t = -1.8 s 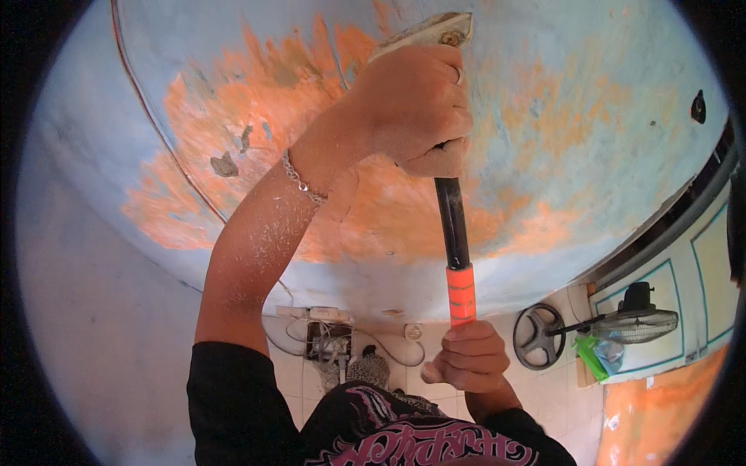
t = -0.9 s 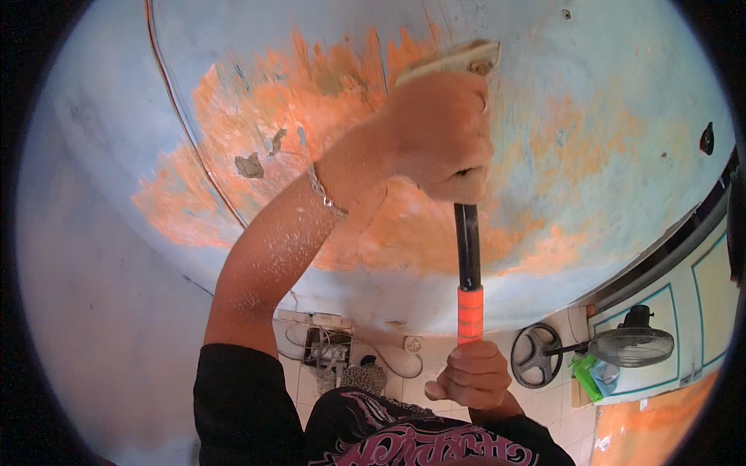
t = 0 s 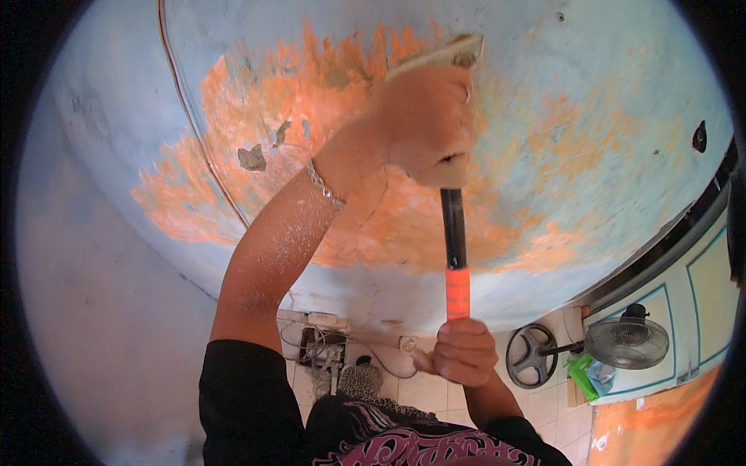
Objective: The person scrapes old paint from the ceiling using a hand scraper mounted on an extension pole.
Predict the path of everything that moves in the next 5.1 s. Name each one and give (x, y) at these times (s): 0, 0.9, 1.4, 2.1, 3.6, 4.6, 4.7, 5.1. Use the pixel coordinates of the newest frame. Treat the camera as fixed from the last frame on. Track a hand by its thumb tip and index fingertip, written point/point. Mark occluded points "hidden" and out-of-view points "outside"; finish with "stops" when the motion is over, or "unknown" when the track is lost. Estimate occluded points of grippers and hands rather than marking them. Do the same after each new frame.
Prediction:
long-handled paint scraper with orange grip: (453, 216) (466, 182) (462, 213) (490, 238) (504, 214) (493, 248) (490, 251) (490, 259)
left hand: (447, 154)/(432, 139) (454, 111)/(444, 96) (460, 143)/(444, 132) (490, 187)/(474, 167) (508, 159)/(495, 137) (486, 196)/(481, 183) (489, 202)/(476, 183) (484, 199)/(473, 181)
right hand: (413, 350)/(437, 361) (427, 337)/(448, 350) (418, 350)/(446, 362) (445, 358)/(463, 371) (442, 351)/(464, 369) (449, 375)/(470, 383) (445, 392)/(468, 397) (462, 373)/(477, 383)

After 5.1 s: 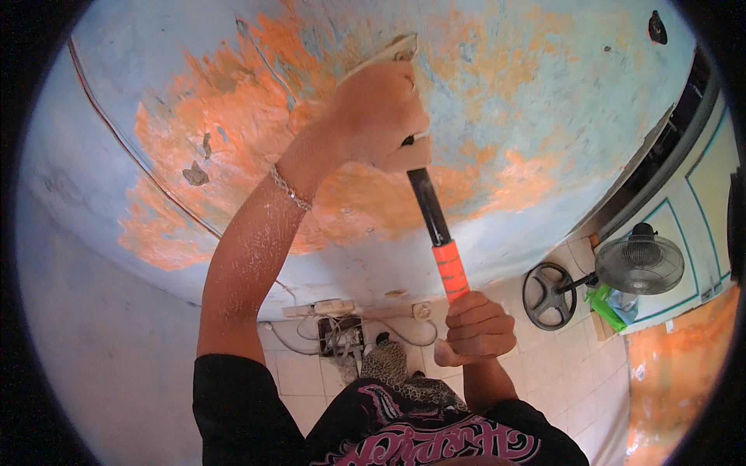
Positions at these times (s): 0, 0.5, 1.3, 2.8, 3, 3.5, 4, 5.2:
long-handled paint scraper with orange grip: (428, 204) (416, 198) (417, 196) (391, 176) (392, 230) (384, 202) (402, 211) (403, 193)
left hand: (408, 143)/(392, 129) (406, 145)/(387, 125) (410, 138)/(386, 122) (366, 122)/(348, 103) (371, 185)/(358, 174) (363, 146)/(351, 137) (385, 170)/(366, 151) (379, 144)/(362, 132)
right hand: (432, 333)/(454, 342) (429, 335)/(451, 337) (429, 331)/(443, 345) (424, 309)/(447, 319) (408, 336)/(429, 342) (404, 327)/(423, 336) (415, 341)/(436, 346) (428, 333)/(449, 336)

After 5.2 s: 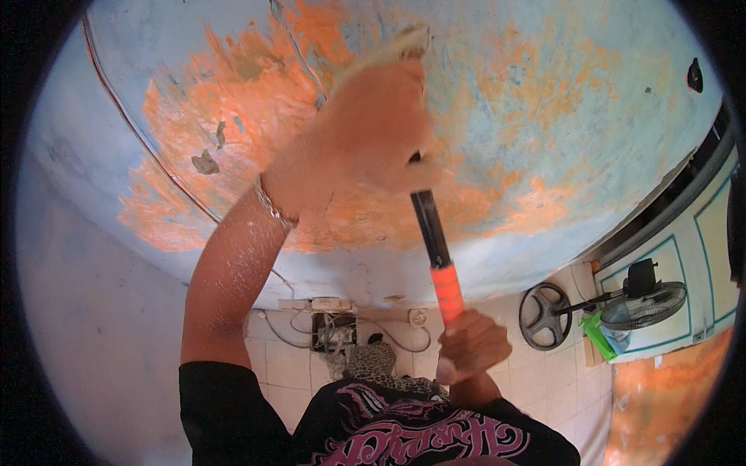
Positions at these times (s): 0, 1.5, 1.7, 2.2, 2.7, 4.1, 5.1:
long-handled paint scraper with orange grip: (428, 214) (449, 238) (445, 268) (444, 262) (459, 235) (433, 268) (437, 252)
left hand: (408, 158)/(393, 143) (436, 192)/(419, 174) (440, 230)/(425, 215) (439, 224)/(427, 206) (432, 168)/(432, 151) (421, 233)/(419, 218) (430, 203)/(414, 193)
right hand: (433, 356)/(452, 359) (443, 357)/(460, 365) (429, 379)/(446, 380) (430, 358)/(446, 365) (440, 343)/(460, 351) (413, 366)/(436, 374) (431, 351)/(452, 360)

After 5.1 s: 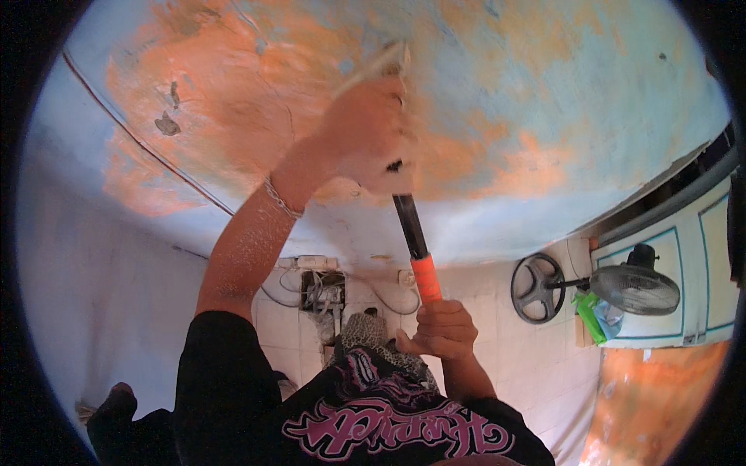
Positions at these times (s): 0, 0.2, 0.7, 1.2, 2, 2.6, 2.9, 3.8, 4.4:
long-handled paint scraper with orange grip: (408, 214) (399, 228) (384, 208) (389, 243) (393, 221) (408, 234) (416, 219) (416, 230) (400, 224)
left hand: (400, 157)/(381, 144) (382, 181)/(379, 170) (363, 141)/(353, 127) (385, 185)/(367, 173) (370, 165)/(354, 148) (390, 177)/(375, 164) (388, 162)/(370, 149) (394, 174)/(377, 160) (369, 171)/(354, 157)
right hand: (399, 327)/(422, 339) (384, 330)/(409, 342) (385, 323)/(406, 331) (377, 356)/(399, 364) (396, 343)/(418, 341) (409, 347)/(423, 355) (422, 341)/(441, 350) (420, 337)/(422, 343) (408, 324)/(426, 332)

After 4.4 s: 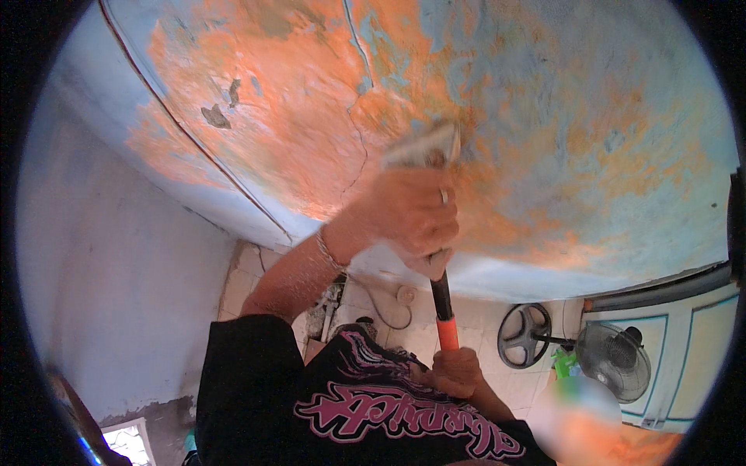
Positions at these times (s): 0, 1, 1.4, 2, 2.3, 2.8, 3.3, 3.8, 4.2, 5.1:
long-handled paint scraper with orange grip: (439, 284) (420, 293) (428, 294) (421, 297) (427, 292) (411, 291) (411, 263) (440, 292) (452, 273) (442, 282)
left hand: (431, 236)/(423, 222) (415, 250)/(410, 238) (423, 254)/(414, 239) (421, 261)/(412, 251) (427, 262)/(419, 250) (412, 261)/(403, 250) (407, 222)/(390, 215) (440, 252)/(433, 238) (458, 236)/(443, 217) (442, 243)/(427, 228)
right hand: (415, 363)/(429, 374) (397, 375)/(414, 385) (412, 369)/(426, 380) (402, 374)/(422, 387) (408, 367)/(426, 383) (392, 356)/(404, 370) (406, 343)/(429, 358) (412, 359)/(429, 371) (423, 343)/(437, 359) (413, 359)/(416, 369)

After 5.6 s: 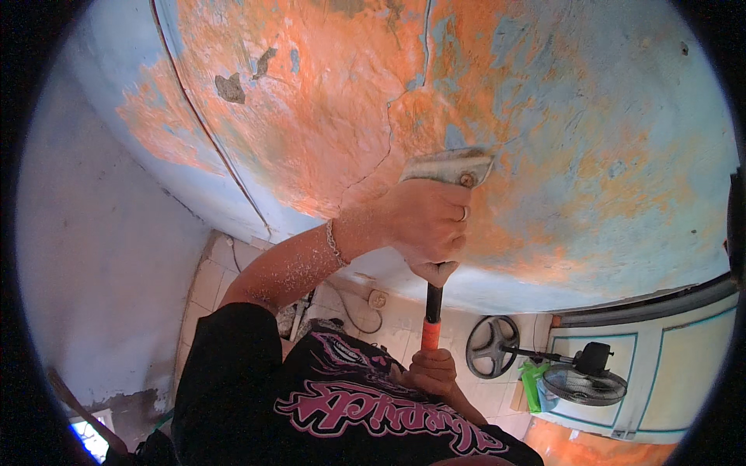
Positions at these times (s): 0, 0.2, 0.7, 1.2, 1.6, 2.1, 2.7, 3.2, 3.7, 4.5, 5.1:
long-handled paint scraper with orange grip: (435, 292) (433, 284) (434, 283) (428, 292) (436, 283) (437, 290) (440, 296) (444, 283) (434, 264) (409, 270) (408, 250)
left hand: (440, 249)/(431, 238) (438, 238)/(434, 225) (428, 245)/(426, 228) (437, 253)/(429, 235) (442, 241)/(430, 222) (444, 257)/(429, 236) (438, 263)/(435, 243) (448, 239)/(436, 223) (423, 227)/(421, 207) (399, 216)/(389, 200) (397, 199)/(385, 184)
right hand: (396, 359)/(410, 371) (382, 374)/(404, 379) (395, 367)/(410, 377) (380, 392)/(404, 401) (407, 375)/(424, 386) (410, 388)/(430, 395) (413, 389)/(432, 397) (414, 382)/(439, 389) (413, 369)/(439, 377) (383, 370)/(407, 367) (379, 365)/(400, 364)

